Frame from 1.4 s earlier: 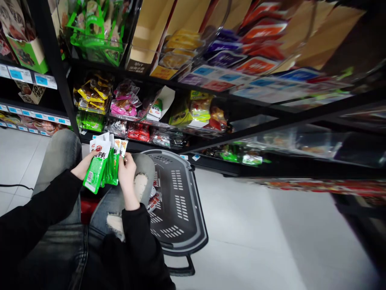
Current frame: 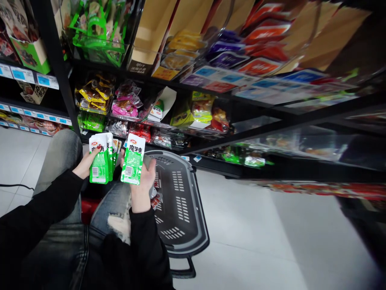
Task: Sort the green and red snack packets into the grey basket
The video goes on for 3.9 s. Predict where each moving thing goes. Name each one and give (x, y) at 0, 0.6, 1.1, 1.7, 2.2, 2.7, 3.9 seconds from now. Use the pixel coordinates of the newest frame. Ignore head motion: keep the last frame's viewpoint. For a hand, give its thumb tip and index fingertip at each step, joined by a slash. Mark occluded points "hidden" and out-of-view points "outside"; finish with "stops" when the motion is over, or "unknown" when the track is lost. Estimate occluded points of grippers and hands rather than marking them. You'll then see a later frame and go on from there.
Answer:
green and white snack packet: (133, 160) (139, 158) (123, 155) hidden hidden hidden hidden
green and white snack packet: (98, 160) (98, 160) (99, 161) (100, 160) (104, 160) (133, 158) (132, 160)
right hand: (153, 156)/(135, 149) (140, 158)/(143, 155) (124, 156)/(121, 154) (103, 161)/(110, 160) (110, 159)/(112, 162) (142, 158)/(136, 150) (140, 157)/(143, 155)

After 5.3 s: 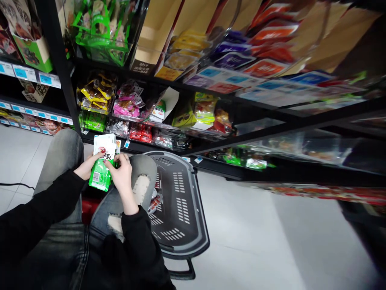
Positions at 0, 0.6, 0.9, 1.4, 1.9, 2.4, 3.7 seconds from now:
green and white snack packet: (102, 163) (107, 162) (115, 162) (132, 162) (134, 161) (135, 161) hidden
right hand: (107, 160)/(113, 163) (117, 158)/(116, 157) (127, 158)/(125, 158) (156, 155)/(132, 151) unknown

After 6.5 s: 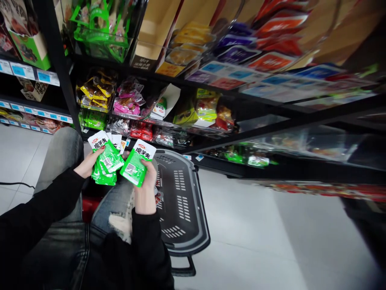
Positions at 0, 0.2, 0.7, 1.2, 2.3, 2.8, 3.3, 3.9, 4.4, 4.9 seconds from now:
green and white snack packet: (138, 163) (142, 163) (143, 155) (125, 157) hidden hidden hidden hidden hidden hidden
green and white snack packet: hidden hidden hidden hidden (107, 154) (130, 148) (101, 155) (145, 157) (121, 153) hidden
left hand: (105, 148)/(107, 148) (104, 147)/(106, 147) (102, 146)/(106, 146) (99, 142)/(108, 143) (105, 146)/(109, 148) (101, 145)/(104, 144) (104, 146)/(105, 141) (100, 143)/(104, 145) (101, 145)/(110, 147) (104, 147)/(108, 148)
right hand: (139, 159)/(134, 153) (153, 157)/(142, 154) (143, 156)/(152, 149) (126, 157)/(136, 144) (114, 162)/(120, 169) (131, 164)/(128, 166) (100, 163)/(104, 157) (149, 158)/(146, 160) (121, 156)/(117, 160) (109, 160)/(116, 161)

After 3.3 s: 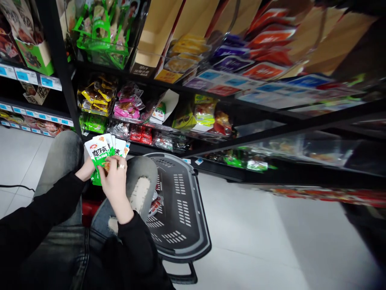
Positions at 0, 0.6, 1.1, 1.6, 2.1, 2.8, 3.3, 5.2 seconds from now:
green and white snack packet: (101, 158) (145, 161) (122, 157) hidden hidden hidden hidden hidden
green and white snack packet: hidden hidden hidden (105, 158) (131, 154) (109, 162) (139, 163) hidden
left hand: (105, 149)/(105, 144) (100, 146)/(104, 148) (102, 148)/(110, 150) (105, 151)/(108, 151) (108, 152)/(106, 150) (110, 160)/(107, 152) (100, 146)/(103, 144) (111, 161)/(108, 149)
right hand: (101, 166)/(104, 160) (149, 161)/(146, 164) (121, 159)/(118, 163) (110, 163)/(116, 165) (132, 162)/(130, 162) (109, 163)/(117, 159) (144, 161)/(144, 162) (120, 165)/(122, 159)

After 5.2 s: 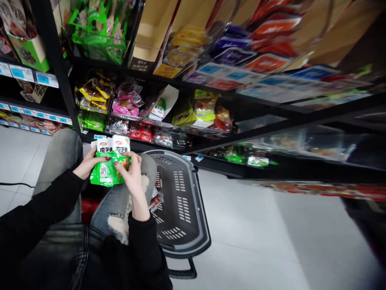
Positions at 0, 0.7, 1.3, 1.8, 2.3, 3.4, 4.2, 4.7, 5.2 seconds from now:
green and white snack packet: (120, 159) (131, 159) (121, 156) hidden hidden hidden hidden hidden hidden
green and white snack packet: hidden (99, 155) (104, 162) (108, 160) (130, 153) (124, 156) hidden hidden hidden
left hand: (109, 159)/(107, 147) (99, 153)/(102, 143) (105, 158)/(106, 143) (109, 155)/(108, 145) (107, 154)/(107, 146) (105, 151)/(105, 139) (112, 159)/(108, 148) (113, 164)/(110, 151) (112, 161)/(112, 155)
right hand: (119, 163)/(121, 157) (137, 158)/(138, 160) (126, 158)/(123, 159) (108, 161)/(112, 165) (121, 163)/(126, 158) (122, 157)/(116, 155) (112, 156)/(112, 153) (110, 156)/(111, 156) (113, 156)/(116, 155)

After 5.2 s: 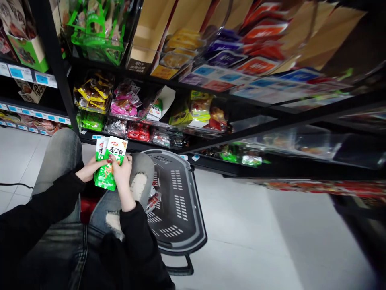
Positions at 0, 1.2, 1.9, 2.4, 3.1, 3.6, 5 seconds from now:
green and white snack packet: (112, 163) (148, 170) (119, 157) hidden hidden hidden hidden
green and white snack packet: hidden (104, 159) (104, 163) (107, 161) (146, 167) (129, 159) hidden
green and white snack packet: hidden hidden hidden hidden (103, 160) (101, 161) (124, 159)
left hand: (111, 160)/(111, 154) (105, 155)/(108, 151) (104, 160)/(110, 160) (107, 155)/(108, 152) (104, 153)/(107, 151) (101, 152)/(106, 152) (104, 152)/(105, 147)
right hand: (111, 155)/(114, 155) (146, 159)/(144, 160) (122, 155)/(118, 158) (116, 157)/(120, 161) (137, 160)/(141, 158) (137, 157)/(139, 155) (128, 157)/(133, 154)

